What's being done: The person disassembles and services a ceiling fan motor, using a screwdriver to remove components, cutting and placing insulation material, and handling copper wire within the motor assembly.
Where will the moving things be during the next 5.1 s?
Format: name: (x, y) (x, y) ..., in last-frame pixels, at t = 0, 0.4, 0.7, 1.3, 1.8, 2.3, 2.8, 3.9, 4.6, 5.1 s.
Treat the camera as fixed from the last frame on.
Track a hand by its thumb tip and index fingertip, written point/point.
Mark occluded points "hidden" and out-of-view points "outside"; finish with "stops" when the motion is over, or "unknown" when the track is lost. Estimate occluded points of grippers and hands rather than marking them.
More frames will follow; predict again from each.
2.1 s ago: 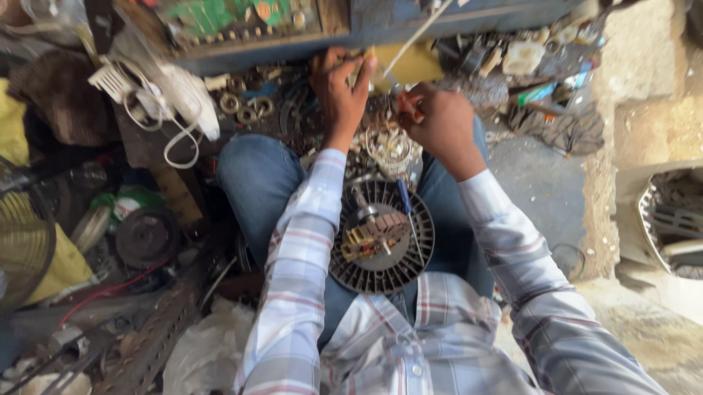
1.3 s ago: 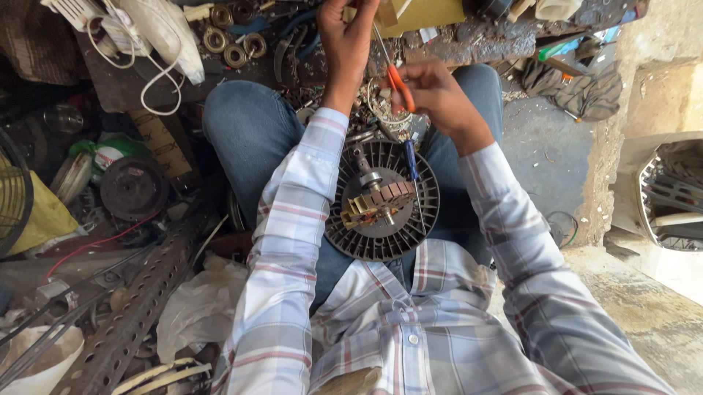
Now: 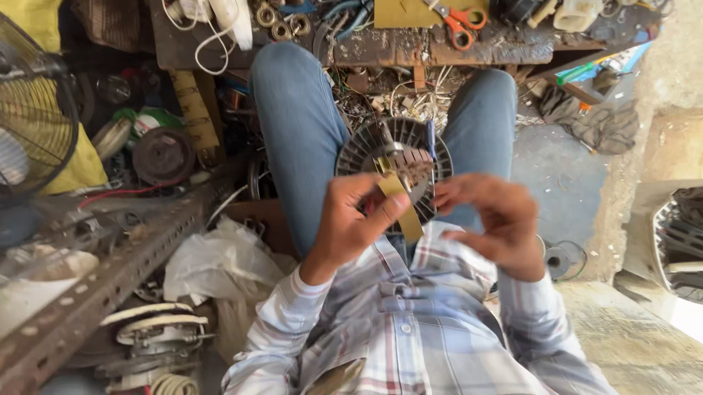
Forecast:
small yellow insulation paper strip: (401, 206) (399, 228) (421, 234) (424, 234) (423, 239) (421, 240) (420, 242) (409, 242) (423, 249) (424, 273)
left hand: (401, 198)/(396, 199) (410, 237)/(399, 239) (411, 241)/(408, 230) (420, 249)/(415, 238) (416, 249)/(414, 244) (415, 251)/(414, 244) (416, 250)/(413, 243) (413, 245)/(404, 241) (422, 255)/(414, 247) (426, 286)/(421, 269)
right hand: (446, 232)/(449, 203) (412, 258)/(415, 250) (423, 244)/(433, 224) (425, 237)/(431, 222) (428, 243)/(431, 229) (427, 243)/(430, 231) (423, 247)/(427, 242) (418, 243)/(416, 234) (430, 250)/(429, 245) (432, 268)/(435, 267)

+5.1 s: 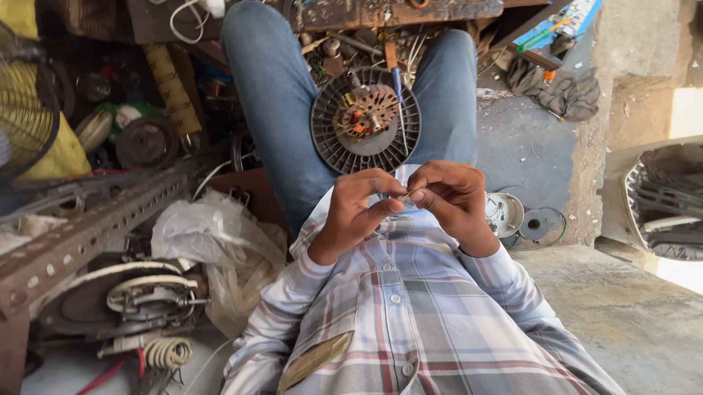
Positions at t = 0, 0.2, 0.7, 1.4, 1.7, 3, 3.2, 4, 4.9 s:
small yellow insulation paper strip: (403, 196) (402, 198) (392, 207) (396, 209) (397, 205) (405, 199) (411, 155) (388, 94) (387, 92)
fan motor stator with shaft: (367, 112) (367, 112) (367, 112) (367, 112) (367, 112) (367, 112) (367, 112) (371, 95) (371, 96)
left hand: (404, 206)/(400, 192) (399, 209)/(399, 197) (390, 218)/(390, 202) (399, 224)/(395, 212) (402, 213)/(394, 202) (402, 206)/(399, 192) (376, 152)/(349, 119) (374, 115)/(341, 76) (373, 117)/(346, 81)
right hand: (411, 192)/(413, 192) (410, 194)/(411, 194) (401, 202)/(401, 203) (399, 205)/(402, 204) (400, 197)/(403, 198) (410, 193)/(412, 192) (421, 149)/(422, 153) (392, 98)/(395, 92) (387, 98)/(401, 79)

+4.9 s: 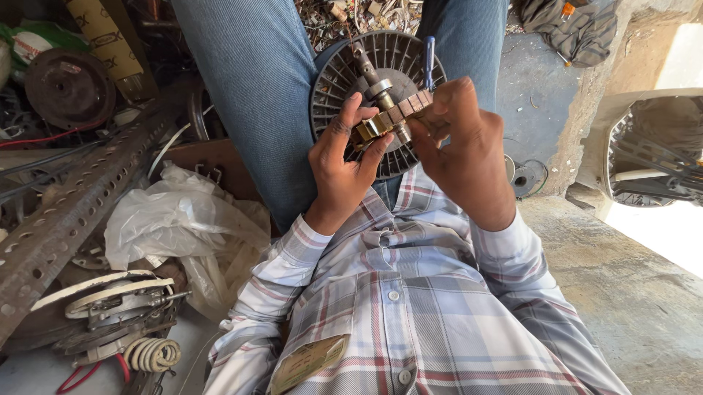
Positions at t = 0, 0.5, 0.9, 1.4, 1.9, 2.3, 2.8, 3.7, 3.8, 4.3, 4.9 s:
fan motor stator with shaft: (392, 115) (393, 117) (393, 117) (395, 115) (394, 115) (396, 115) (407, 111) (386, 100) (386, 102) (390, 112) (392, 118)
blue-handled screwdriver: (428, 72) (428, 72) (428, 72) (428, 72) (428, 72) (428, 72) (428, 72) (439, 91) (433, 101) (447, 159) (431, 165)
left hand: (390, 135)/(356, 92) (389, 134)/(356, 91) (389, 135)/(358, 93) (386, 133)/(352, 91) (395, 136)/(347, 83) (401, 118)/(349, 58) (390, 116)/(318, 44) (400, 112)/(366, 49) (402, 112)/(366, 51) (403, 117)/(369, 57) (404, 122)/(371, 70)
right hand: (413, 118)/(439, 103) (409, 114)/(432, 87) (415, 122)/(426, 112) (423, 114)/(442, 92) (412, 119)/(412, 84) (412, 120)/(412, 85) (441, 112)/(449, 72) (452, 69)/(434, 53) (465, 82)/(454, 73) (463, 190)/(457, 156) (447, 197)/(441, 159)

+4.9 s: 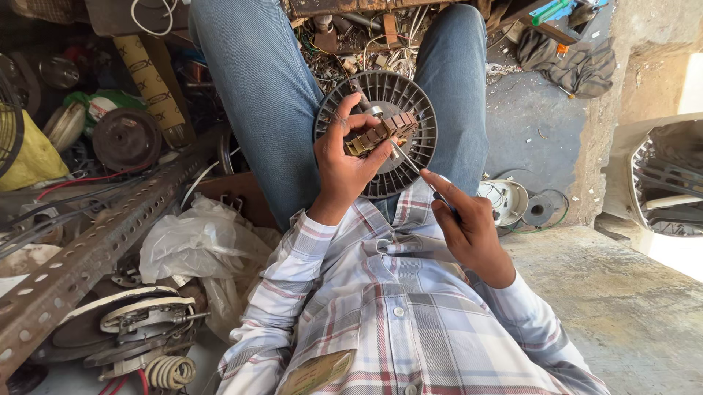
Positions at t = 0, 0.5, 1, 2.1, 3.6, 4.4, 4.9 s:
blue-handled screwdriver: (425, 180) (428, 178) (415, 176) (432, 169) (421, 172) (385, 172) (474, 154)
left hand: (394, 139)/(362, 97) (393, 140)/(361, 95) (396, 140)/(366, 95) (394, 142)/(373, 124) (391, 143)/(365, 105) (385, 141)/(363, 123) (388, 142)/(356, 96)
right hand: (437, 203)/(428, 169) (438, 203)/(426, 167) (419, 193)/(406, 159) (445, 172)/(433, 159) (416, 187)/(405, 159) (377, 201)/(375, 194) (465, 184)/(460, 185)

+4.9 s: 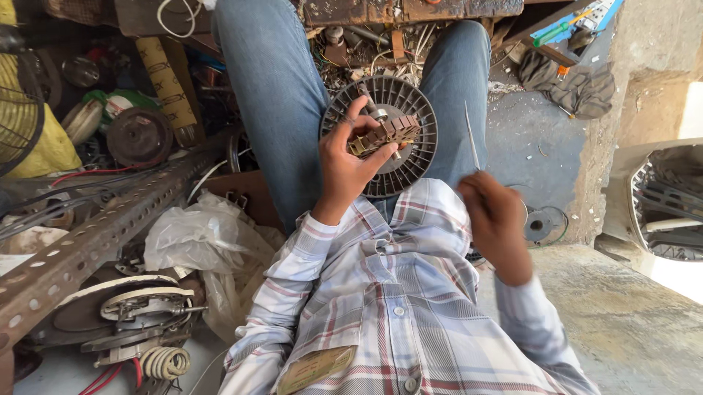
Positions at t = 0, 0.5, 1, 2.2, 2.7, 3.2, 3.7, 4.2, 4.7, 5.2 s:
fan motor stator with shaft: (384, 134) (388, 125) (385, 119) (389, 120) (390, 120) (387, 127) (382, 132) (379, 135) (379, 132) (375, 130)
blue-handled screwdriver: (476, 160) (422, 150) (432, 168) (432, 168) (432, 168) (432, 168) hidden hidden hidden (421, 164)
left hand: (394, 144)/(367, 98) (385, 126)/(370, 97) (377, 119)/(364, 92) (381, 124)/(371, 110) (383, 127)/(388, 118) (384, 130)/(385, 119) (378, 135)/(381, 119) (375, 133)/(378, 113) (373, 131)/(379, 114) (392, 137)/(378, 117)
right hand: (466, 189)/(460, 190) (417, 167)/(419, 144) (385, 137)/(378, 106) (390, 138)/(387, 113) (390, 137)/(394, 100) (389, 138)/(393, 119) (387, 137)/(384, 119) (384, 135)/(379, 120) (386, 139)/(388, 134) (425, 158)/(417, 146)

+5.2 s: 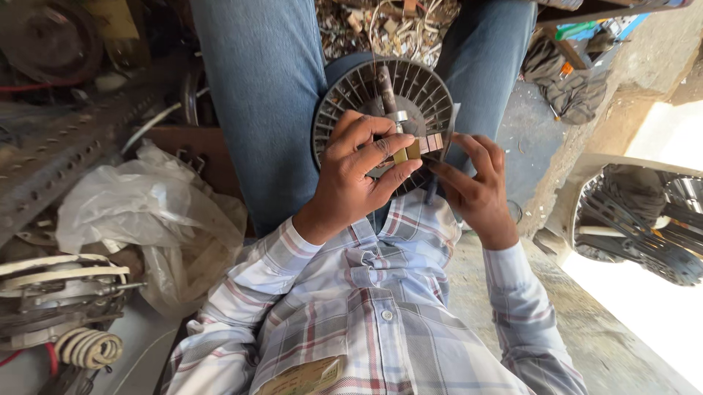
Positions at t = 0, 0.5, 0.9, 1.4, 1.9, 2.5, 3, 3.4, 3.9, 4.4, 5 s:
small yellow insulation paper strip: (409, 150) (404, 155) (400, 156) (395, 153) (392, 157) (392, 157) (391, 153) (389, 157) (385, 155) (385, 153) (414, 147)
fan motor stator with shaft: (402, 150) (398, 155) (389, 157) (384, 157) (380, 160) (382, 158) (382, 156) (380, 159) (376, 156) (382, 154) (403, 150)
blue-handled screwdriver: (433, 184) (536, 126) (495, 114) (491, 114) (473, 107) (478, 104) (472, 108) (477, 107) (471, 110) (453, 124) (448, 131)
left hand: (420, 164)/(409, 137) (415, 166)/(405, 140) (414, 164)/(404, 141) (408, 163)/(399, 140) (407, 168)/(396, 145) (406, 166)/(398, 144) (405, 163)/(393, 139) (402, 167)/(391, 143) (401, 165)/(385, 121) (403, 162)/(385, 123) (414, 157)/(408, 143)
right hand: (437, 176)/(433, 164) (551, 137)/(547, 111) (497, 111)/(496, 95) (493, 109)/(492, 93) (474, 99)/(475, 88) (480, 97)/(484, 75) (474, 99)/(472, 96) (479, 106)/(483, 76) (469, 103)/(476, 89) (449, 103)/(455, 100) (443, 149)/(452, 136)

